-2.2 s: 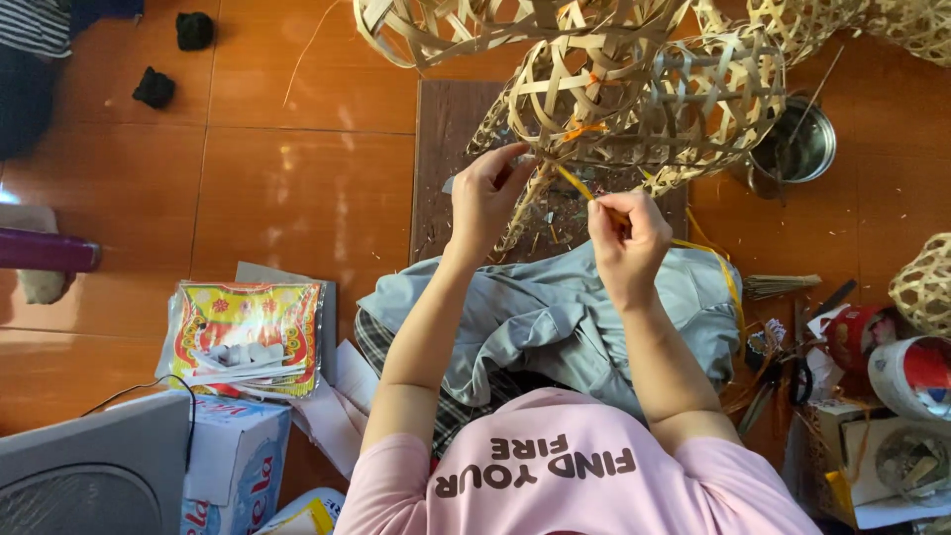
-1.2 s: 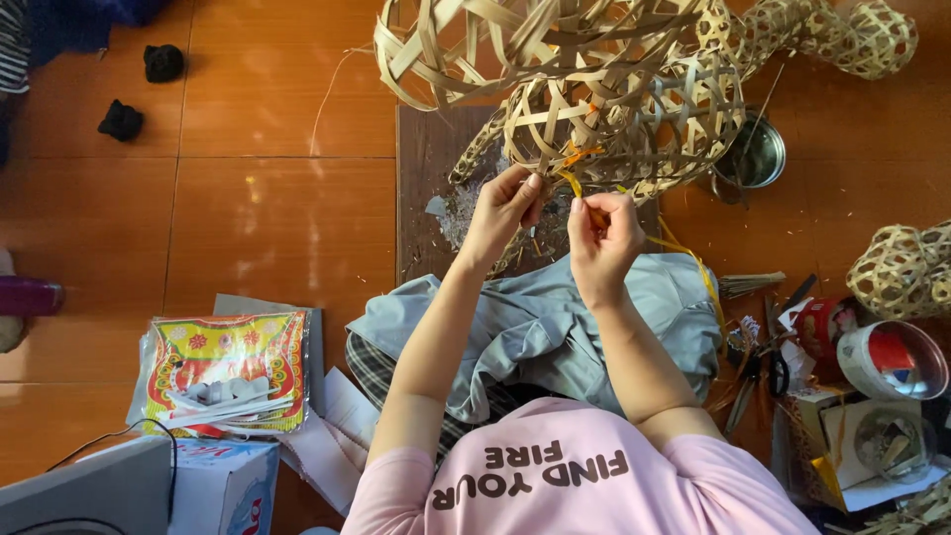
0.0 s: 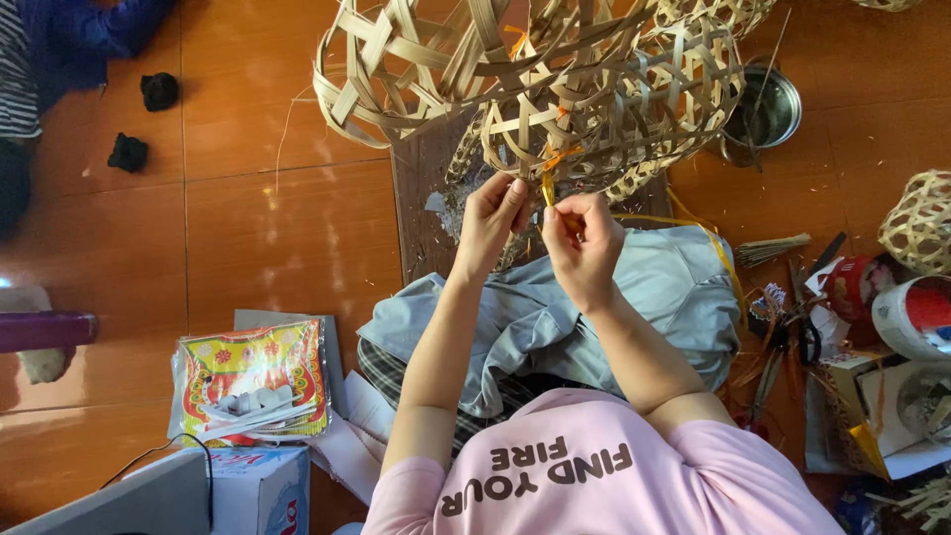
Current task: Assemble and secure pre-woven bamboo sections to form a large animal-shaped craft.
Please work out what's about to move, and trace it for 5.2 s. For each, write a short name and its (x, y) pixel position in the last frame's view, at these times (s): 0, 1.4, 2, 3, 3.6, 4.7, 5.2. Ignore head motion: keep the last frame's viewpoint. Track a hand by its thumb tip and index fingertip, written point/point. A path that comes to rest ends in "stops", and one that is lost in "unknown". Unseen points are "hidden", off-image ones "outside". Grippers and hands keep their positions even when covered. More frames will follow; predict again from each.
woven bamboo animal frame: (571, 92) (566, 94) (566, 90) (565, 92) (564, 88) (560, 87) (543, 87)
long yellow tying ribbon: (624, 217) (617, 225) (611, 214) (629, 225) (633, 223) (631, 238) (633, 236)
left hand: (521, 181)/(536, 181) (535, 186)/(533, 178) (534, 182)/(526, 180) (504, 181)/(518, 146) (504, 172)/(527, 138) (512, 175)/(532, 168) (500, 175)/(498, 176)
right hand: (552, 205)/(565, 213) (544, 209)/(553, 211) (538, 204)/(547, 207) (548, 190)/(556, 187) (552, 192)/(560, 185) (540, 180)/(604, 112) (529, 187)/(598, 110)

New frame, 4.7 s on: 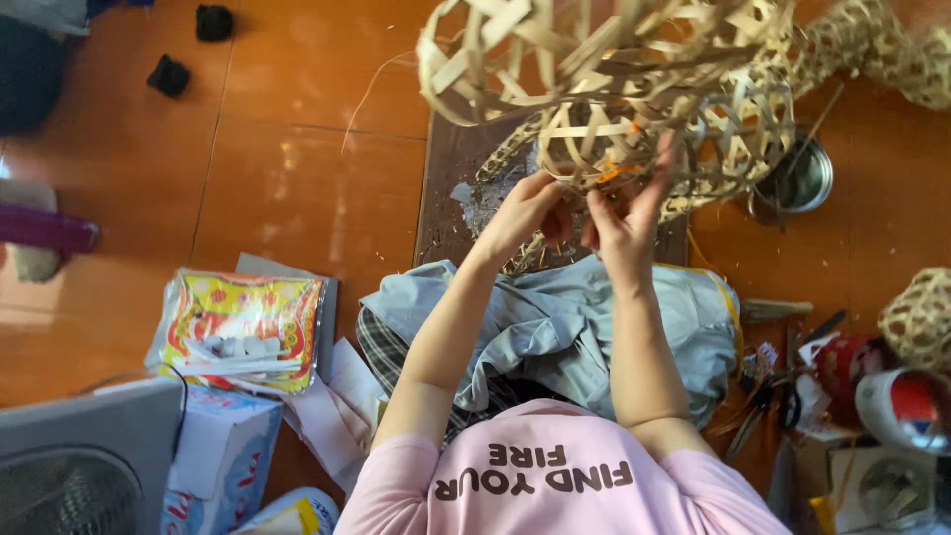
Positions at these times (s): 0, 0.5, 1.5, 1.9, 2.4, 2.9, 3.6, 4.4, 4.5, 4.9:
woven bamboo animal frame: (632, 104) (617, 100) (631, 117) (631, 110) (628, 105) (625, 105) (635, 114) (616, 104) (613, 105) (609, 117)
long yellow tying ribbon: (669, 267) (671, 266) (674, 273) (670, 279) (600, 288) (600, 280) (579, 316) (581, 291) (582, 282) (574, 291)
left hand: (561, 180)/(580, 178) (550, 178)/(548, 178) (561, 245)/(565, 236) (580, 222)/(581, 208) (566, 217)/(563, 206) (565, 204)/(565, 194) (548, 216)/(546, 213) (568, 212)/(563, 195) (566, 207)/(562, 192) (556, 212)/(560, 198)
right hand: (592, 191)/(670, 138) (579, 196)/(666, 135) (595, 207)/(606, 212) (581, 242)/(585, 238) (592, 218)/(594, 209) (582, 209)/(582, 187) (605, 195)/(615, 198) (566, 203)/(569, 182) (568, 201)/(570, 180) (562, 244)/(572, 239)

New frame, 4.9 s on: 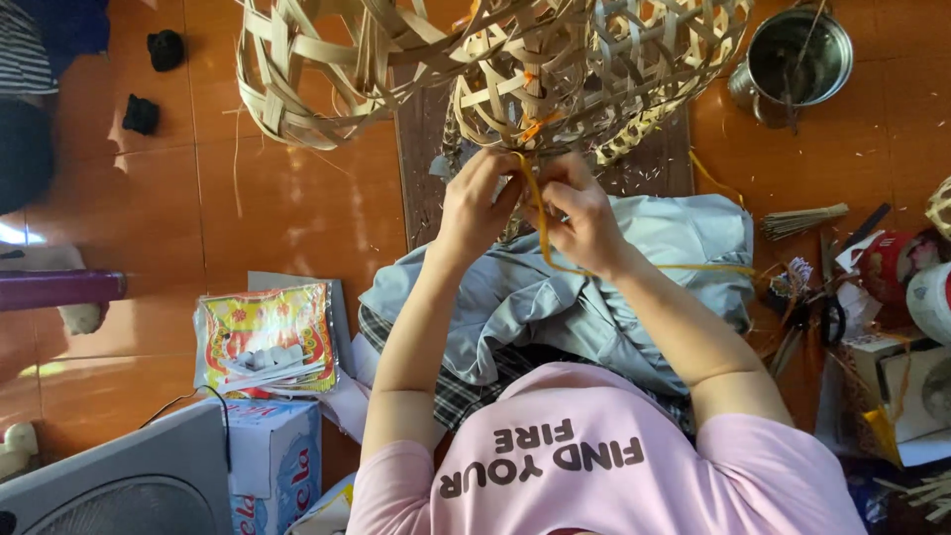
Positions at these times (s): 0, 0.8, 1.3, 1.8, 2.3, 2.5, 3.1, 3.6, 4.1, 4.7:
woven bamboo animal frame: (550, 59) (549, 69) (549, 61) (551, 74) (495, 78) (518, 61) (548, 90) (512, 87) (521, 55) (494, 55)
long yellow tying ribbon: (550, 260) (589, 237) (615, 268) (610, 241) (580, 342) (540, 266) (612, 270) (594, 265) (516, 270) (524, 292)
red-handled scissors: (779, 364) (779, 364) (779, 364) (779, 364) (779, 364) (779, 364) (750, 386) (790, 354) (565, 279) (488, 230)
left hand: (517, 178)/(514, 163) (505, 172)/(488, 154) (504, 174)/(488, 161) (511, 178)/(507, 175) (488, 167)/(482, 179) (455, 160)/(456, 174) (439, 166)/(438, 185) (487, 172)/(484, 167) (464, 187)/(459, 181) (452, 192)/(447, 191)
right hand: (529, 211)/(537, 204) (522, 175)/(515, 163) (513, 175)/(506, 165) (536, 152)/(534, 154) (499, 264)/(493, 245) (643, 251)/(628, 236) (740, 401)/(756, 403) (781, 360)/(808, 361) (578, 302)/(571, 272) (513, 229)/(508, 209)

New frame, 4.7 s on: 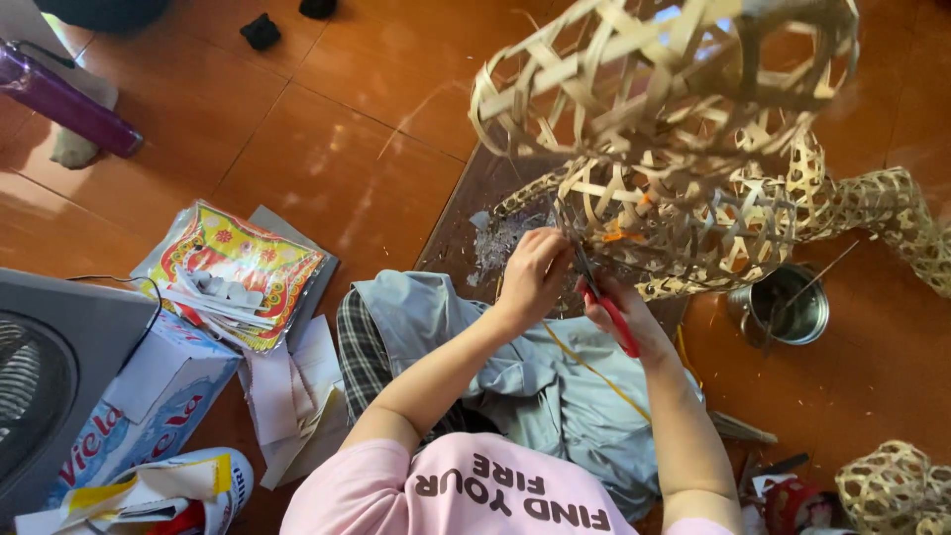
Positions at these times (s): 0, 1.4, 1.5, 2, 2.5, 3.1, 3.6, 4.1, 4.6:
woven bamboo animal frame: (654, 175) (682, 173) (681, 171) (668, 132) (670, 144) (630, 150) (638, 150) (637, 159) (643, 157)
long yellow tying ribbon: (587, 364) (640, 341) (645, 344) (636, 350) (687, 369) (710, 379) (711, 376) (709, 401) (710, 394)
left hand: (568, 253)/(566, 250) (533, 227)/(537, 206) (554, 201)/(560, 161) (572, 219)/(573, 197) (583, 235)/(577, 214) (611, 262)/(594, 244) (613, 260)/(601, 244) (616, 225)/(616, 212) (631, 218)/(607, 240)
right hand: (585, 309)/(580, 291) (563, 307)/(552, 302) (555, 306)/(548, 286) (635, 260)/(633, 246) (623, 265)/(613, 262) (661, 270)/(666, 279) (673, 271)/(679, 279) (675, 263)/(679, 268) (677, 260)/(682, 265)

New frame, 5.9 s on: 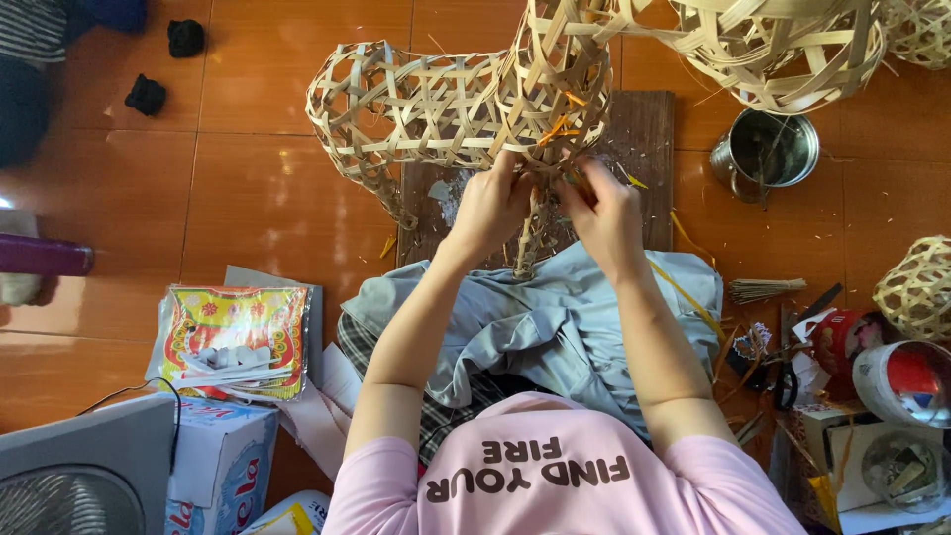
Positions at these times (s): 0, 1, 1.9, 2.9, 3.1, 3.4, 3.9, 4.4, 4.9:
long yellow tying ribbon: (661, 273) (642, 279) (657, 277) (522, 278) (520, 284) (508, 282) (511, 269) (555, 267) (636, 197)
left hand: (528, 172)/(517, 164) (522, 185)/(511, 161) (555, 194)/(550, 186) (542, 199)/(546, 187) (533, 205)/(536, 187) (514, 209)/(517, 188) (546, 207)/(537, 201) (546, 190)/(537, 179) (546, 203)/(548, 182)
right hand: (561, 183)/(569, 158) (545, 187)/(553, 188) (572, 202)/(578, 203) (557, 183)/(549, 168) (554, 190)/(548, 181) (579, 169)/(586, 170) (582, 174)/(581, 185) (561, 186)/(567, 179) (600, 208)/(563, 199)

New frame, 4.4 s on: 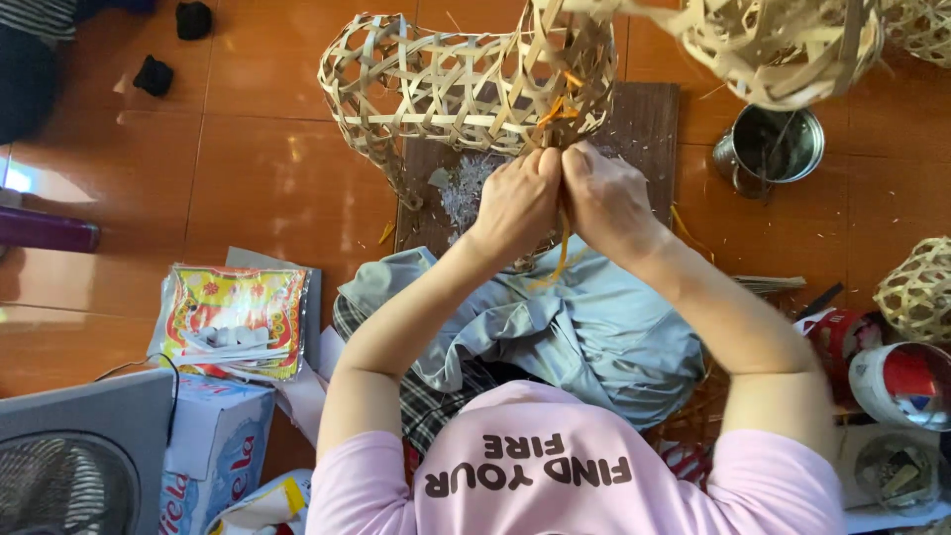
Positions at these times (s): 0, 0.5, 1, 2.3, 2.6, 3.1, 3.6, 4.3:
woven bamboo animal frame: (529, 77) (529, 84) (527, 83) (528, 96) (466, 77) (532, 151) (525, 113) (549, 112)
long yellow tying ribbon: (559, 265) (643, 196) (631, 237) (614, 307) (574, 306) (603, 254) (628, 254) (505, 318)
red-handled scissors: hidden hidden hidden hidden (705, 463) (705, 463) (733, 464) (614, 270)
left hand: (552, 186)/(544, 174) (551, 199)/(555, 178) (553, 176)/(556, 158) (544, 194)/(537, 191) (519, 177)/(521, 181) (515, 192)/(506, 201) (544, 205)/(547, 205) (534, 234)/(537, 246)
right hand: (568, 183)/(574, 175) (607, 206)/(569, 196) (558, 182)/(563, 172) (564, 209)/(569, 196) (553, 284)/(548, 266) (714, 489)/(718, 496) (724, 440)/(731, 450) (622, 298)/(593, 281)

